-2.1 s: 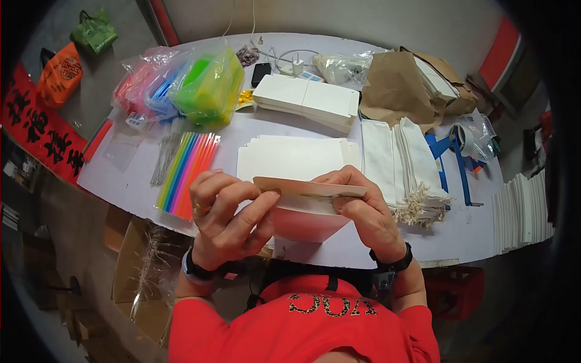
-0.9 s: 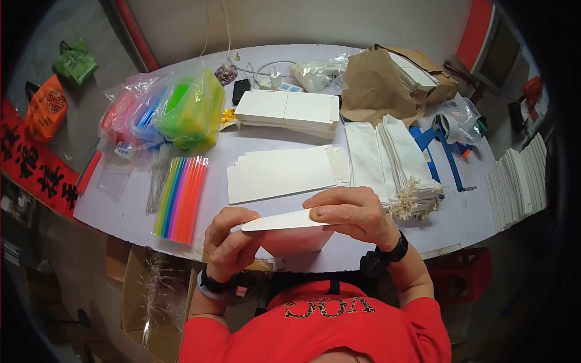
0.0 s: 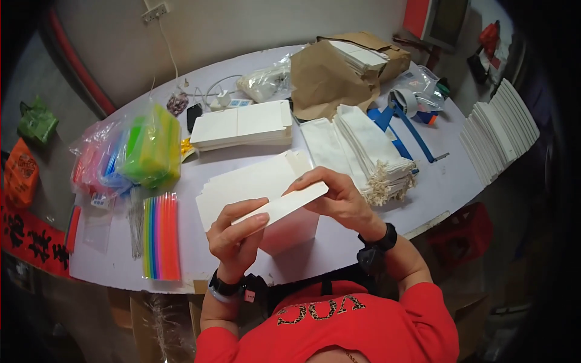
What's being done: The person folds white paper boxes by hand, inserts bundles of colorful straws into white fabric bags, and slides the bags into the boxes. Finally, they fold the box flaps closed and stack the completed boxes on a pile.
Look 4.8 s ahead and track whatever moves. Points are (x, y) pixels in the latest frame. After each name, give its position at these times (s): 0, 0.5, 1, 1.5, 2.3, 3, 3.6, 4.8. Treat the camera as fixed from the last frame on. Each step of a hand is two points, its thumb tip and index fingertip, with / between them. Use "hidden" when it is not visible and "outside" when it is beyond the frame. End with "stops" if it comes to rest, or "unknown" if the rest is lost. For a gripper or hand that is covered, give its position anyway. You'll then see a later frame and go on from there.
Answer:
white paper box: (285, 221) (285, 220) (290, 226) (282, 219) (291, 232) (319, 232) (320, 227) (303, 221)
left hand: (265, 219)/(265, 216) (263, 222)/(270, 216) (265, 225)/(263, 209) (261, 214)/(266, 203) (271, 247)/(273, 237) (285, 228)/(282, 223) (280, 221)/(277, 214) (289, 204)/(291, 198)
right hand: (306, 204)/(294, 190) (306, 207)/(300, 204) (308, 215)/(305, 204) (304, 199)/(306, 192) (316, 234)/(316, 220) (412, 139)/(417, 127) (443, 140)/(443, 147) (312, 215)/(318, 211)

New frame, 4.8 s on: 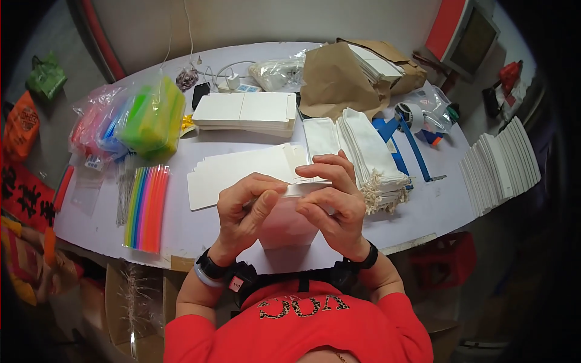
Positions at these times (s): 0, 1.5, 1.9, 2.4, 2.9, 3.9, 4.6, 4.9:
white paper box: (287, 213) (285, 229) (282, 200) (478, 171) (505, 169) (498, 164) (495, 173) (495, 173)
left hand: (276, 195)/(279, 188) (286, 219)/(277, 192) (217, 184)/(217, 171) (381, 174)/(382, 166) (289, 223)/(286, 221) (298, 224)/(295, 225) (232, 249)/(227, 242) (201, 213)/(191, 201)
right hand: (296, 209)/(303, 206) (303, 212)/(294, 190) (355, 216)/(369, 181) (484, 226)/(479, 224) (515, 198)/(510, 201) (507, 194)/(514, 189) (339, 233)/(338, 224) (305, 209)/(305, 197)

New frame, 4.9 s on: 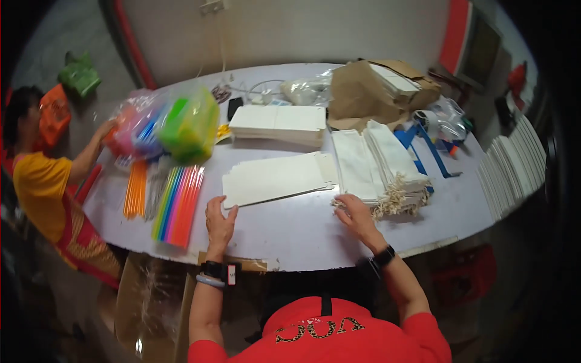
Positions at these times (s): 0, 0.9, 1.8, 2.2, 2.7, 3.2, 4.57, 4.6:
white paper box: (280, 178) (281, 181) (317, 298) (312, 302) (308, 304) (304, 257) (310, 257) (312, 258)
left hand: (237, 211)/(227, 200) (224, 186)/(208, 176) (325, 305)/(327, 283) (319, 303)/(317, 290) (307, 297)/(304, 288) (307, 234)/(297, 235) (308, 236)/(301, 229) (311, 239)/(304, 235)
right hand: (338, 211)/(338, 200) (323, 196)/(331, 190) (349, 299)/(340, 296) (342, 298)/(337, 292) (342, 297)/(346, 289) (346, 238)/(352, 235) (339, 248)/(342, 225) (342, 248)/(345, 224)

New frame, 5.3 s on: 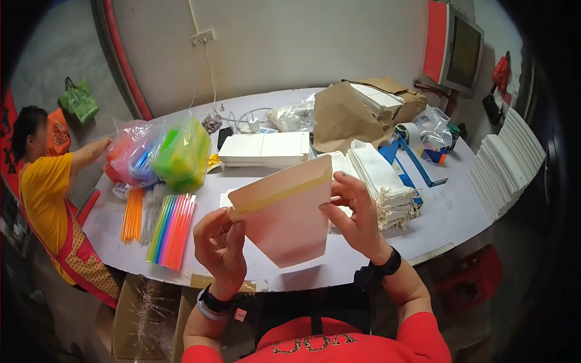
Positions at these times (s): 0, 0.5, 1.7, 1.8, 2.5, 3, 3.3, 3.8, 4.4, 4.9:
white paper box: (286, 216) (281, 231) (287, 231) (288, 232) (283, 231) (275, 230) (276, 229) (274, 236) stops
left hand: (238, 223)/(219, 208) (246, 228)/(238, 221) (261, 228)/(258, 218) (263, 227)/(261, 217) (257, 219)/(253, 210) (250, 231)/(236, 222) (245, 226)/(238, 217) (246, 235)/(241, 226) (248, 227)/(246, 217) (252, 232)/(252, 218)
right hand: (324, 209)/(334, 170) (325, 211)/(319, 194) (316, 213)/(317, 201) (316, 213)/(318, 201) (310, 200)/(308, 194) (311, 198)/(309, 192) (308, 205)/(306, 199) (308, 214)/(305, 205) (294, 216)/(305, 206) (298, 229)/(309, 213)

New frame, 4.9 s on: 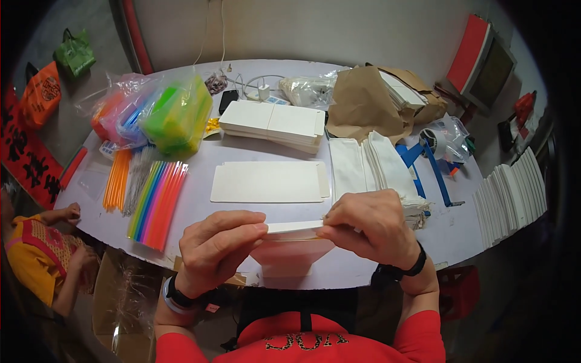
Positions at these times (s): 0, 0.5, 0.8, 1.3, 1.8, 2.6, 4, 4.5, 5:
white paper box: (290, 248) (302, 250) (322, 254) (308, 248) (310, 251) (316, 252) (284, 252) (288, 258) (293, 252)
left hand: (262, 238)/(267, 226) (269, 245)/(269, 231) (298, 242)/(307, 228) (284, 240)/(288, 231) (259, 231)/(253, 222) (270, 226)/(262, 219) (287, 226)/(291, 210) (287, 229)/(291, 215) (286, 230)/(286, 217)
right hand: (319, 241)/(337, 224) (328, 251)/(334, 227) (327, 244)/(331, 223) (327, 242)/(338, 231) (435, 178)/(444, 169) (459, 201)/(458, 210) (296, 229)/(303, 225) (295, 231)/(307, 220) (315, 224)/(343, 188)

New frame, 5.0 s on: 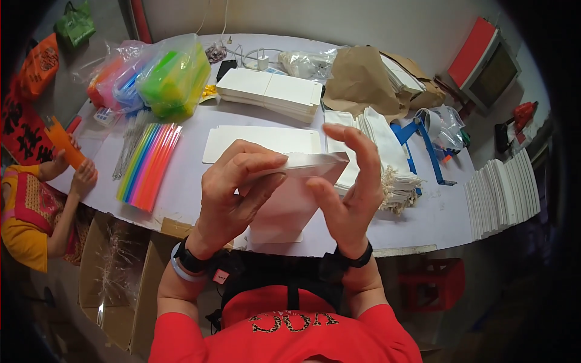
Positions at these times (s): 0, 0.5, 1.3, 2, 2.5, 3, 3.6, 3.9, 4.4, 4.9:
white paper box: (286, 195) (284, 192) (285, 201) (293, 205) (251, 214) (248, 216) (257, 213) stops
pack of rainbow straws: (149, 166) (149, 166) (149, 166) (149, 166) (149, 166) (154, 169) (313, 181) (376, 236) (360, 252) (348, 209)
white fabric drawstring bag: (340, 132) (340, 132) (340, 132) (340, 132) (340, 132) (340, 132) (340, 132) (340, 132) (334, 156) (396, 122)
left hand: (279, 179)/(280, 161) (273, 171)/(279, 152) (281, 166)/(272, 154) (279, 198)/(267, 167) (150, 174)/(145, 169) (139, 177)/(124, 170) (273, 226)/(278, 211) (322, 130)/(321, 123) (328, 111)/(328, 109) (359, 91)/(358, 87)
right hand: (309, 172)/(338, 133) (305, 177)/(337, 168) (314, 174)/(354, 145) (312, 218)/(305, 186) (227, 243)/(221, 221) (231, 240)/(226, 221) (317, 205)/(313, 187) (384, 249)/(382, 236) (373, 265)/(369, 255) (378, 231)/(371, 210)

